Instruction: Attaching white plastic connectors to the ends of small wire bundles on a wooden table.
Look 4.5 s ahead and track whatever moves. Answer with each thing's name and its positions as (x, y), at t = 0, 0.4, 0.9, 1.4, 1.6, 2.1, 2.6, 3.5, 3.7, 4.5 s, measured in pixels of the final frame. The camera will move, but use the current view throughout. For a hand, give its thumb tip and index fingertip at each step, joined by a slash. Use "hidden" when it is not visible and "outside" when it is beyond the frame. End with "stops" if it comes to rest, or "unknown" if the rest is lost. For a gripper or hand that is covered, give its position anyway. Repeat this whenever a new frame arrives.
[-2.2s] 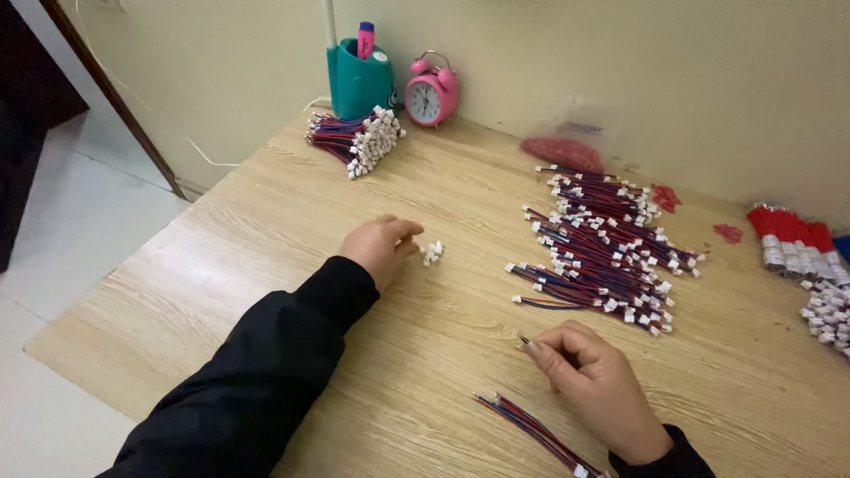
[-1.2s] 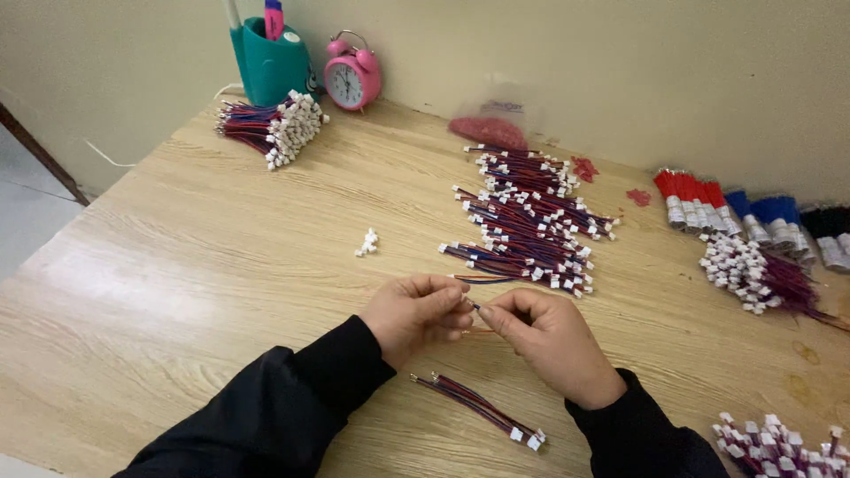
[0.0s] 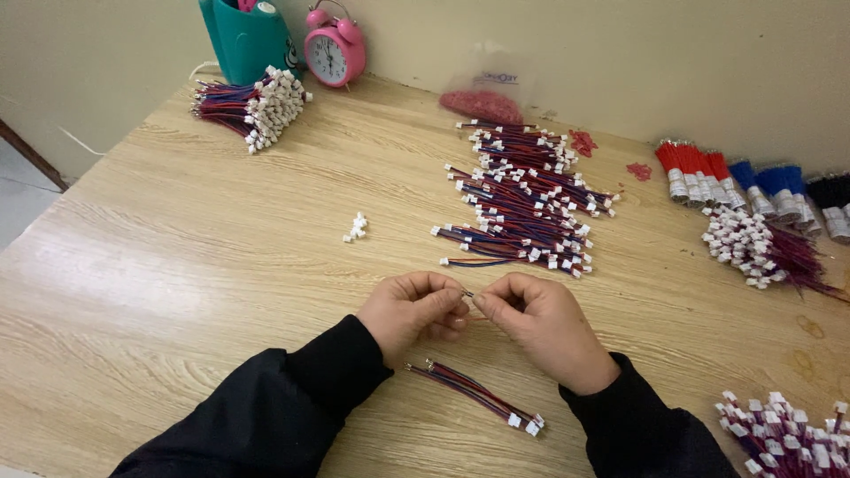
red and blue wire bundle: (471, 296) (473, 300) (472, 301) (469, 303) (468, 303) (466, 291) (471, 293) (471, 292) (469, 294) (491, 293)
red and blue wire bundle: (465, 390) (465, 390) (465, 390) (465, 390) (465, 390) (465, 390) (465, 390) (465, 390) (465, 390) (485, 396)
small white plastic connector: (462, 292) (457, 293) (462, 298) (463, 301) (460, 297) (455, 287) (459, 290) (460, 291) (460, 292) (444, 291)
left hand: (460, 296)/(462, 294) (452, 289)/(459, 285) (456, 294)/(464, 290) (457, 297)/(464, 292) (459, 296)/(464, 292) (451, 283)/(458, 281) (453, 289)/(454, 274) (453, 290)/(453, 271) (454, 292)/(455, 272) (476, 393)/(481, 370)
right hand: (478, 300)/(478, 300) (480, 302)/(480, 302) (481, 305)/(481, 308) (477, 304)/(475, 308) (477, 304)/(474, 306) (474, 300)/(469, 301) (474, 305)/(478, 306) (475, 296)/(477, 297) (472, 297)/(475, 300) (509, 442)/(520, 409)

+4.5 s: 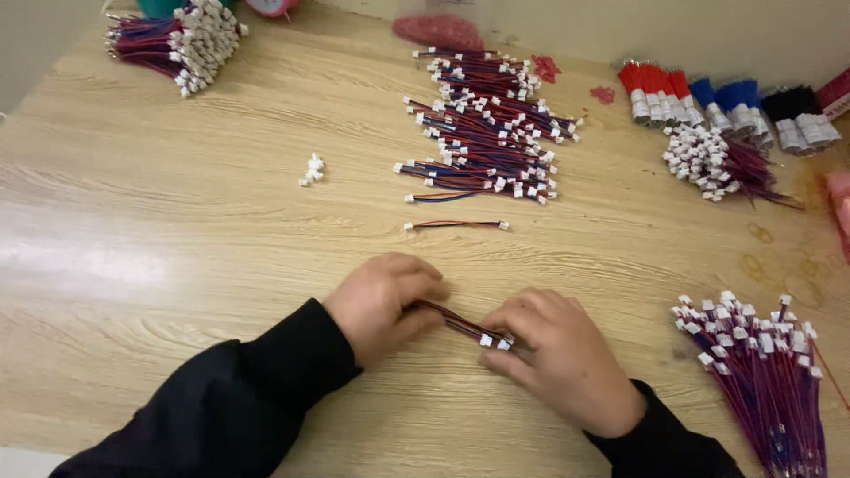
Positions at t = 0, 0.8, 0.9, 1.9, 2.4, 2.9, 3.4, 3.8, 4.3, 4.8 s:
red and blue wire bundle: (454, 321) (469, 288) (468, 287) (437, 256) (434, 258) (433, 268) (423, 251) (427, 255) (438, 254) (445, 248)
left hand: (444, 317)/(447, 295) (466, 287)/(465, 292) (462, 288)/(463, 294) (416, 252)/(421, 245) (422, 260)/(418, 261) (421, 268)/(418, 272) (357, 207)/(360, 211) (309, 179)/(304, 182) (394, 221)/(409, 215) (420, 241)/(428, 238)
right hand: (478, 358)/(487, 328) (477, 301)/(479, 294) (473, 296)/(479, 297) (452, 253)/(450, 262) (449, 254)/(447, 259) (440, 271)/(436, 276) (430, 249)/(437, 263) (433, 253)/(442, 267) (445, 253)/(448, 264) (453, 251)/(455, 260)

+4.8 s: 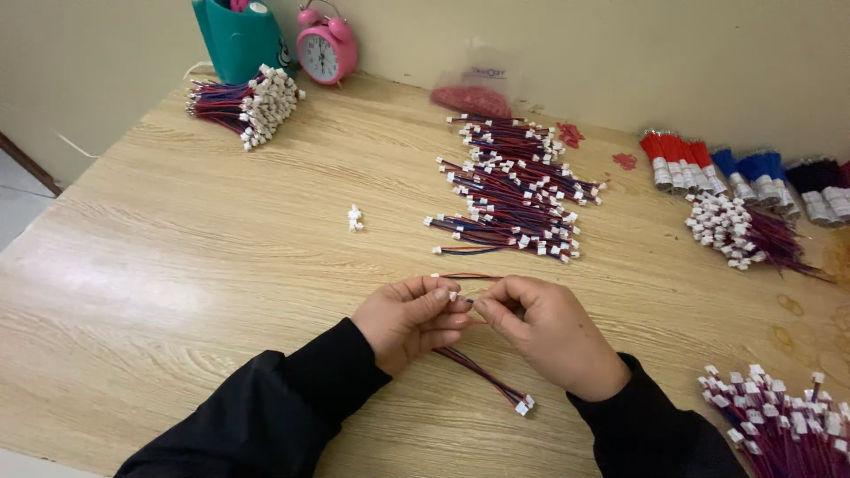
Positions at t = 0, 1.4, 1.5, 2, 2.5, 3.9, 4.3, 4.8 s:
red and blue wire bundle: (473, 303) (468, 302) (467, 302) (467, 304) (466, 303) (456, 291) stops
left hand: (448, 294)/(456, 290) (448, 294)/(457, 290) (451, 292)/(459, 292) (452, 292)/(456, 291) (454, 294)/(455, 292) (444, 284)/(444, 275) stops
right hand: (479, 306)/(481, 314) (478, 303)/(484, 314) (481, 301)/(480, 308) (480, 303)/(478, 313) (476, 300)/(473, 308) (461, 297)/(458, 298) (455, 301)/(451, 302) (465, 295)/(473, 295)

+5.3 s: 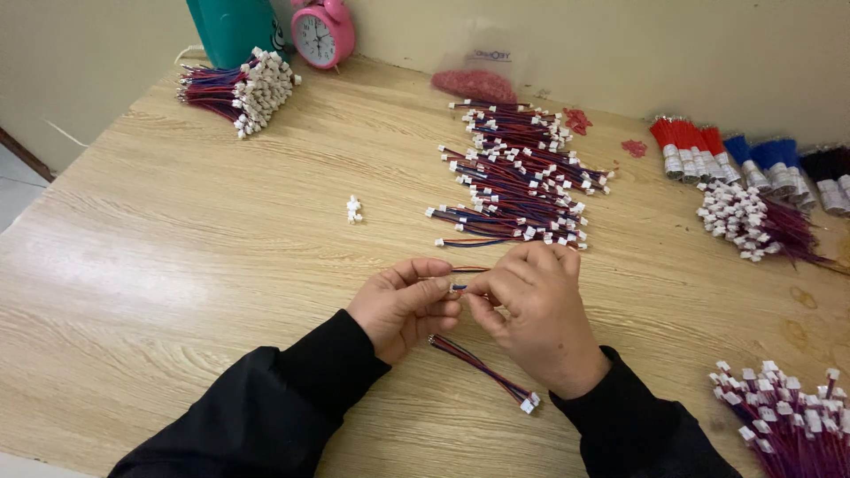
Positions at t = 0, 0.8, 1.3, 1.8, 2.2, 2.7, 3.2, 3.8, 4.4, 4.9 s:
red and blue wire bundle: (471, 270) (499, 262) stops
red and blue wire bundle: (464, 289) (482, 267) (472, 265) stops
red and blue wire bundle: (481, 366) (483, 367) (498, 383) (511, 345) (527, 343) (505, 314) (479, 297) stops
red and blue wire bundle: (479, 369) (479, 369) (498, 386) (477, 376) stops
small white plastic connector: (452, 287) (434, 270) (424, 260) stops
left hand: (445, 286)/(446, 272) (448, 281)/(467, 267) (472, 368)/(460, 369) (468, 355)/(465, 309) (529, 338)/(525, 348) (453, 306)/(451, 319) (454, 283)/(464, 285) (461, 290)/(461, 297) stops
right hand: (465, 294)/(473, 294) (523, 417)/(533, 395) (526, 417)/(538, 401) (559, 359)/(570, 347) (525, 362)/(534, 342) (544, 329)/(551, 290) (486, 301)/(488, 312) (485, 297)/(490, 307) (486, 299)/(487, 313) (485, 302)/(484, 311)

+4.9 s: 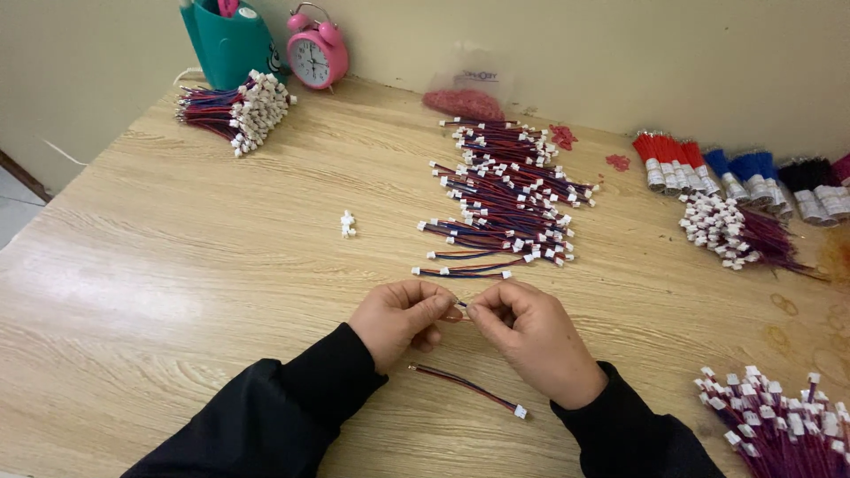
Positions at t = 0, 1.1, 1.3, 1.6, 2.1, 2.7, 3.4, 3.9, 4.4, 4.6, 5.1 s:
small white plastic connector: hidden hidden hidden hidden (344, 227) (393, 263) (456, 309) stops
left hand: (448, 296)/(453, 306) (446, 299)/(449, 305) (451, 303)/(451, 308) (453, 302)/(449, 311) (347, 232)/(350, 215) (392, 262)/(394, 267) (449, 310)/(456, 296) (449, 310)/(456, 299) (453, 312)/(456, 302) (452, 311)/(456, 303) (454, 311)/(453, 295)
right hand: (474, 310)/(473, 318) (474, 312)/(474, 321) (471, 312)/(474, 325) (470, 317)/(469, 322) (471, 314)/(470, 321) (469, 315)/(472, 324) (479, 319)/(480, 329) stops

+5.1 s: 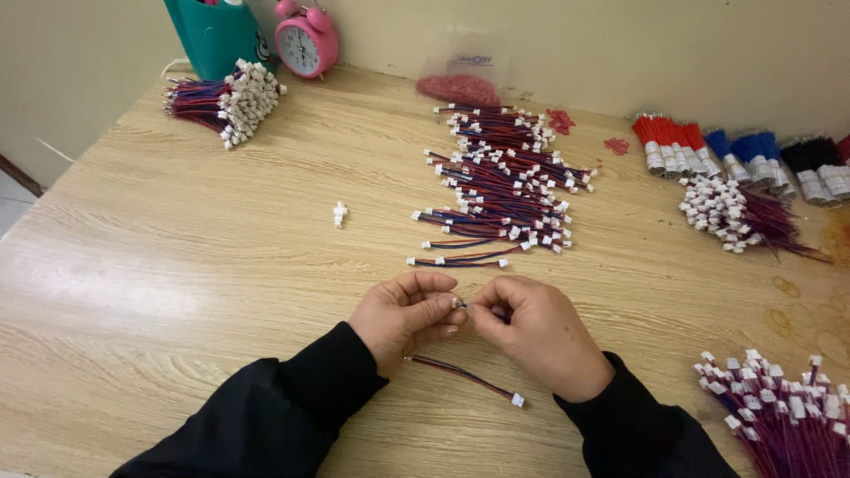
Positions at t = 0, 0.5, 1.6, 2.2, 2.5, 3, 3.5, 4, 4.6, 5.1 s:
small white plastic connector: (457, 303) (458, 304) (457, 306) (457, 307) (457, 305) (457, 304) (456, 302) (447, 293) stops
left hand: (449, 301)/(448, 286) (452, 306)/(451, 289) (449, 304)/(453, 297) (447, 302)/(453, 296) (450, 303)/(457, 296) (451, 303)/(454, 299) (450, 303)/(453, 296) (442, 292)/(445, 286) stops
right hand: (475, 313)/(477, 321) (475, 311)/(480, 321) (472, 314)/(480, 329) (469, 310)/(467, 321) (471, 309)/(470, 314) (465, 307)/(468, 317) (466, 311)/(467, 321) (463, 307)/(461, 303) (461, 310)/(457, 304) (465, 300)/(473, 303)

